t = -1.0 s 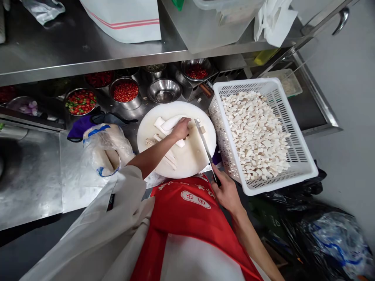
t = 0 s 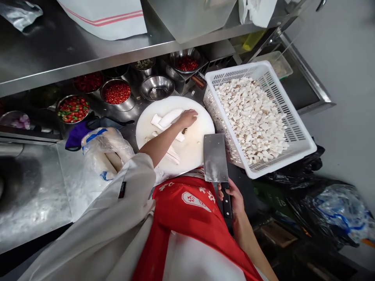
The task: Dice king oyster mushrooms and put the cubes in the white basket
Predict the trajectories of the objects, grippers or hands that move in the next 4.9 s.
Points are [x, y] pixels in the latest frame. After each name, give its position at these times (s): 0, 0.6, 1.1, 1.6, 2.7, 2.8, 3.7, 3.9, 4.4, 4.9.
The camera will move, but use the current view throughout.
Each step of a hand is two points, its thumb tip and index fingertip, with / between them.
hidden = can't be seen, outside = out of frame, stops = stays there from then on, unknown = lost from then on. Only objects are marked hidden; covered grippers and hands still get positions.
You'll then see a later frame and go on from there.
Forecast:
steel cleaver with black handle: [216, 162] [205, 146] [328, 132] [287, 126] [214, 137] [209, 136] [185, 132] [184, 134] [183, 136] [182, 136]
long curved mushroom slice: [171, 117] [171, 117] [171, 117] [173, 118] [169, 130] [170, 129] [176, 135] stops
flat white mushroom slice: [163, 126] [163, 126] [163, 126] [163, 126] [176, 137] [176, 138] hidden hidden hidden hidden
left hand: [194, 118]/[197, 117] [199, 135]/[197, 131] [252, 118]/[253, 113] [172, 122]/[174, 115] [170, 132]/[176, 129] [171, 134]/[178, 130] [182, 146]/[181, 141] [183, 146]/[181, 141] [182, 146]/[182, 140] [181, 145]/[179, 143]
right hand: [226, 190]/[222, 177] [213, 165]/[212, 164] [300, 156]/[309, 157] [270, 159]/[272, 160] [215, 164]/[214, 162] [215, 160]/[213, 154] [205, 156]/[200, 151] [202, 153]/[199, 150] [203, 158]/[200, 153] [204, 157]/[200, 154]

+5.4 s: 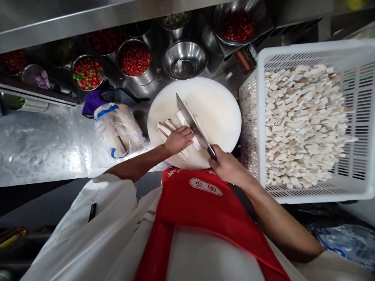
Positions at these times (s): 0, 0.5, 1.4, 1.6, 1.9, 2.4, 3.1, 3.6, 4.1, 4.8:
steel cleaver with black handle: [193, 126] [198, 128] [217, 131] [228, 138] [230, 143] [230, 134] [206, 125] [199, 115] [203, 123] [202, 125]
long curved mushroom slice: [187, 128] [190, 128] [193, 128] [198, 127] [200, 128] hidden hidden hidden hidden hidden
bunch of mushroom strips: [172, 137] [172, 137] [183, 136] [189, 133] [191, 133] [195, 128] [184, 118] [184, 120] stops
left hand: [193, 142]/[192, 139] [191, 142]/[192, 138] [172, 138]/[194, 129] [183, 135]/[204, 129] [184, 138]/[203, 131] [185, 136]/[199, 117] [191, 134]/[180, 109] [191, 134]/[182, 112] [192, 133]/[181, 112] [190, 136]/[178, 113]
right hand: [210, 160]/[207, 152] [214, 167]/[210, 155] [221, 174]/[221, 162] [225, 178]/[227, 169] [225, 177]/[227, 170] [228, 169]/[228, 162] [221, 157]/[218, 143] [215, 147]/[212, 136] [222, 158]/[217, 147] [219, 159]/[215, 149]

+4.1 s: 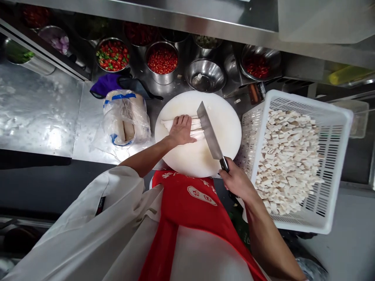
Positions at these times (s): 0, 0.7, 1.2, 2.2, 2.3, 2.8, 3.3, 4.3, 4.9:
steel cleaver with black handle: [210, 134] [208, 135] [207, 126] [199, 134] [193, 129] [198, 136] [195, 126] [192, 137] [190, 132]
bunch of mushroom strips: [189, 129] [188, 129] [186, 129] [184, 130] [183, 131] [181, 131] [180, 131] [176, 134] [176, 133]
left hand: [196, 141]/[190, 118] [193, 143]/[188, 118] [192, 143]/[186, 116] [188, 144]/[181, 119] [188, 143]/[182, 120] [184, 142]/[179, 120] [184, 143]/[178, 120] [178, 142]/[177, 133] [176, 140]/[174, 133]
right hand: [221, 169]/[217, 159] [218, 170]/[215, 160] [214, 165]/[213, 155] [208, 169]/[205, 160] [203, 161]/[202, 152] [206, 175]/[206, 168] [198, 162]/[199, 156] [197, 175]/[198, 168] [194, 172]/[195, 167]

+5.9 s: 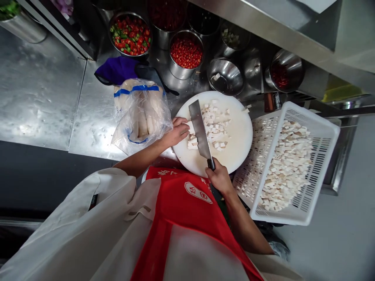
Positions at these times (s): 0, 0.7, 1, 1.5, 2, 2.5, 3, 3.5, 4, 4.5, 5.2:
steel cleaver with black handle: [200, 133] [202, 135] [200, 139] [194, 130] [231, 141] [223, 152] [256, 133] [247, 158] [237, 151] [228, 141] [337, 180]
bunch of mushroom strips: [190, 133] [188, 127] [186, 126] hidden hidden hidden hidden hidden hidden hidden hidden
heap of diced mushroom cubes: [215, 126] [215, 126] [215, 126] [215, 126] [209, 125] [236, 139] [217, 131] [217, 131] [223, 141] [223, 141] [333, 175]
left hand: [189, 131]/[189, 130] [182, 125]/[184, 125] [181, 122]/[183, 122] [185, 131]/[188, 128] [205, 131]/[207, 130] [239, 139]/[239, 127] [216, 115]/[213, 111] [222, 112]/[223, 105] [231, 128]/[232, 118] [234, 124]/[235, 118] [365, 155]/[353, 148]
right hand: [207, 167]/[205, 159] [208, 173]/[206, 163] [209, 179]/[206, 167] [199, 168]/[197, 161] [217, 181]/[218, 174] [222, 186]/[222, 166] [243, 159]/[247, 143] [248, 199]/[242, 176] [225, 173]/[227, 174] [213, 164]/[217, 160] [303, 198]/[307, 193]

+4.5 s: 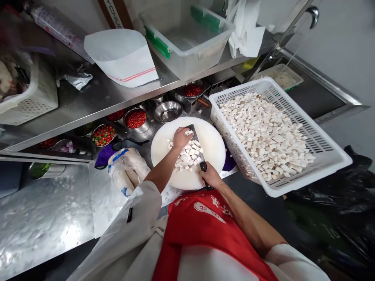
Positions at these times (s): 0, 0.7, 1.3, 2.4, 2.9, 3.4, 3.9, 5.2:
steel cleaver with black handle: [195, 148] [277, 120] [324, 133] [194, 156] [186, 163] [209, 144] [296, 117] [193, 153]
heap of diced mushroom cubes: [190, 151] [275, 119] [261, 122] hidden hidden hidden hidden hidden
small pile of mushroom cubes: hidden [207, 147] [207, 147] [177, 160] [168, 157] [210, 138] [352, 118] hidden
left hand: [192, 134]/[190, 130] [273, 93]/[266, 93] [261, 107]/[257, 103] [183, 149]/[181, 143] [174, 143]/[180, 143] [199, 118]/[205, 122] [305, 108]/[300, 101] [140, 172]/[139, 172]
right hand: [198, 173]/[200, 168] [274, 150]/[276, 143] [315, 168]/[320, 170] [206, 180]/[210, 175] [186, 190]/[193, 187] [210, 178]/[216, 174] [291, 145]/[291, 139] [202, 185]/[207, 177]

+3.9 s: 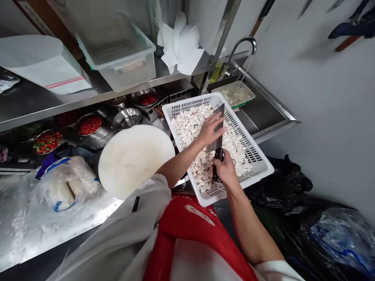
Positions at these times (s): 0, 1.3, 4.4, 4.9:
steel cleaver with black handle: [217, 132] [128, 163] hidden hidden
whole king oyster mushroom: hidden [80, 187] [117, 166] [123, 171]
left hand: [225, 124]/[225, 117] [84, 183]/[85, 182] [130, 187]/[135, 177] unknown
right hand: [211, 157]/[215, 150] [130, 196]/[139, 188] unknown

